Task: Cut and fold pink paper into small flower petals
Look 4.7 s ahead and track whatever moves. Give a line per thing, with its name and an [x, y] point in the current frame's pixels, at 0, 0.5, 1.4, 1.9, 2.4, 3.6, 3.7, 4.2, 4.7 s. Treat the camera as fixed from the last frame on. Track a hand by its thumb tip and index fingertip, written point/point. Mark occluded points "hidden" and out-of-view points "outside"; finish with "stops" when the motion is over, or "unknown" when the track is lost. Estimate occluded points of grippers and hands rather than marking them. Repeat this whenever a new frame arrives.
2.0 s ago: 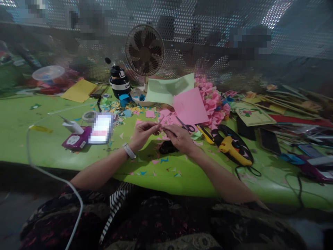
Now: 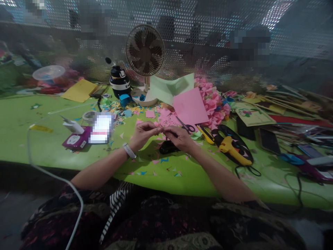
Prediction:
thin blue pen: [171, 133] [175, 128] [173, 132] [172, 129] [172, 131] [172, 127] [171, 128] [172, 129] [174, 133]
pink paper flower piece: hidden [158, 125] [162, 128] [157, 128] [156, 127] [163, 129] [163, 127] [163, 126] [166, 126]
left hand: [163, 130]/[158, 131] [156, 121]/[153, 122] [163, 132]/[162, 129] [153, 127]/[154, 126] [152, 127]/[155, 127] [158, 128]/[159, 126] [157, 128]/[160, 122] [162, 129]/[157, 123] [158, 129]/[161, 127]
right hand: [164, 133]/[161, 134] [170, 127]/[167, 127] [167, 131]/[163, 131] [168, 130]/[166, 130] [169, 134]/[166, 135] [167, 128]/[165, 127] [167, 128]/[165, 128] [167, 128]/[165, 128] [167, 130]/[167, 122]

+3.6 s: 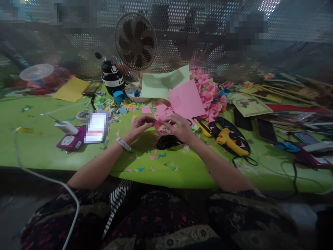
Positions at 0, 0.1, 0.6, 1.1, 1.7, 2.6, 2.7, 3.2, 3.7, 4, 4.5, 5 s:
thin blue pen: [168, 122] [167, 123] [169, 124] [170, 128] [170, 127] [170, 128] [170, 128] hidden hidden hidden [168, 125] [169, 123]
left hand: [154, 124]/[155, 121] [153, 124]/[155, 118] [157, 124]/[152, 119] [153, 125]/[156, 122] [157, 127]/[158, 119] [157, 129]/[160, 121] [158, 129]/[160, 120] [158, 129]/[161, 120] [158, 130]/[161, 119] [156, 132]/[161, 115] [155, 127]/[157, 108] [157, 127]/[158, 120]
right hand: [163, 123]/[161, 123] [163, 123]/[161, 123] [163, 123]/[161, 123] [163, 125]/[163, 117] [163, 125]/[163, 121] [163, 124]/[161, 123] [163, 125]/[160, 122] [162, 125]/[159, 124] [162, 126]/[156, 121] [161, 130]/[153, 125] [163, 123]/[161, 112] [164, 123]/[161, 113]

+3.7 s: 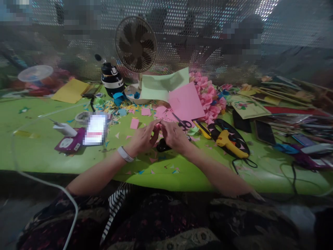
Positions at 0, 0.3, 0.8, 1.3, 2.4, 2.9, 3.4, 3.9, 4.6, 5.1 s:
yellow hot glue gun: [229, 143] [229, 143] [229, 143] [229, 143] [229, 143] [229, 143] [229, 143] [224, 139] [211, 118] [171, 125]
pink paper flower piece: [158, 125] [157, 125] [158, 125] [159, 123] [159, 124] [159, 123] [148, 117] [146, 116] [146, 117] [151, 120]
left hand: [158, 132]/[161, 121] [156, 134]/[161, 118] [155, 129]/[157, 110] [157, 129]/[158, 122] [155, 128]/[155, 126] [156, 125]/[152, 125] [151, 120]/[147, 120] [149, 119]/[144, 117] [153, 121]/[145, 121] [154, 123]/[147, 123]
right hand: [162, 129]/[156, 123] [161, 132]/[153, 128] [163, 125]/[161, 114] [164, 125]/[161, 115] [162, 129]/[160, 127] [167, 125]/[164, 119] [216, 132]/[216, 128] [224, 148]/[228, 139] [199, 129]/[202, 126] [163, 135]/[162, 132]

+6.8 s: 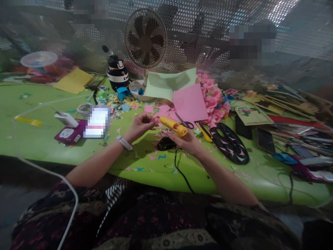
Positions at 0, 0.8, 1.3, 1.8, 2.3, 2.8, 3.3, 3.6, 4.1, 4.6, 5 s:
yellow hot glue gun: [174, 126] [173, 127] [205, 122] [226, 139] [229, 143] stops
pink paper flower piece: [156, 119] [155, 119] [150, 114] [150, 113] [152, 114] [155, 117] [160, 122] stops
left hand: [159, 121]/[152, 123] [159, 121]/[152, 121] [154, 118]/[148, 118] [155, 118]/[150, 118] [156, 119]/[153, 118] [156, 120]/[154, 120] [161, 127]/[158, 124] [162, 129]/[158, 124] [161, 127]/[156, 124] [161, 125]/[157, 123] [162, 126]/[160, 126]
right hand: [167, 134]/[164, 129] [167, 136]/[164, 130] [196, 132]/[201, 129] [224, 144]/[232, 143] [170, 132]/[170, 133] [167, 132]/[167, 133] [164, 129]/[164, 130] [164, 130]/[164, 130] [163, 131]/[164, 130] [164, 130]/[164, 132] [166, 125]/[168, 127]

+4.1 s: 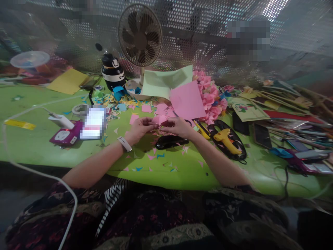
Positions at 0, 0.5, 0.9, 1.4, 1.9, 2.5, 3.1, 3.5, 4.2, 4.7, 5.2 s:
thin blue pen: [173, 129] [173, 129] [173, 129] [173, 129] [173, 129] [173, 129] [173, 129] [173, 129] [173, 129] [181, 119] [169, 124]
pink paper flower piece: [158, 120] [158, 120] [159, 120] [160, 120] [160, 120] [160, 120] [161, 119] [161, 119] [167, 110] [177, 104] [159, 117]
pink paper petal cutout: [162, 120] [161, 120] [161, 121] [162, 121] [162, 121] [162, 121] [162, 120] [162, 120] [167, 112] [177, 106] [160, 118]
left hand: [158, 127]/[154, 123] [158, 124]/[155, 122] [160, 125]/[157, 125] [161, 127]/[160, 125] [160, 128]/[161, 126] [160, 128]/[161, 126] [159, 126]/[159, 125] [158, 124]/[158, 122] [156, 124]/[154, 111] [155, 121]/[153, 114] [156, 122]/[156, 121]
right hand: [160, 130]/[162, 129] [161, 129]/[162, 131] [164, 124]/[165, 126] [164, 122]/[165, 124] [164, 123]/[165, 124] [164, 122]/[165, 124] [165, 120]/[167, 120] [165, 121]/[166, 121] [173, 115]/[171, 113] [183, 108]/[179, 103] [164, 123]/[161, 120]

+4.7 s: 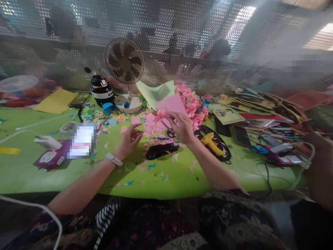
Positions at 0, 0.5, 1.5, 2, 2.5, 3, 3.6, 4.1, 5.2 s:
thin blue pen: [168, 128] [157, 133] [157, 137] [162, 138] stops
pink paper flower piece: [162, 115] [147, 129] [148, 132] [154, 122] [185, 94] hidden hidden hidden hidden
pink paper petal cutout: [162, 117] [148, 129] [148, 132] [155, 122] [184, 95] hidden hidden hidden hidden
left hand: [143, 133]/[142, 125] [144, 133]/[145, 132] [146, 137]/[148, 135] [142, 132]/[142, 124] [143, 133]/[144, 128] [143, 134]/[146, 131] [145, 138]/[148, 137] stops
right hand: [167, 119]/[163, 114] [152, 133]/[149, 131] [151, 134]/[147, 131] [161, 124]/[158, 124] [190, 96]/[186, 95] unknown

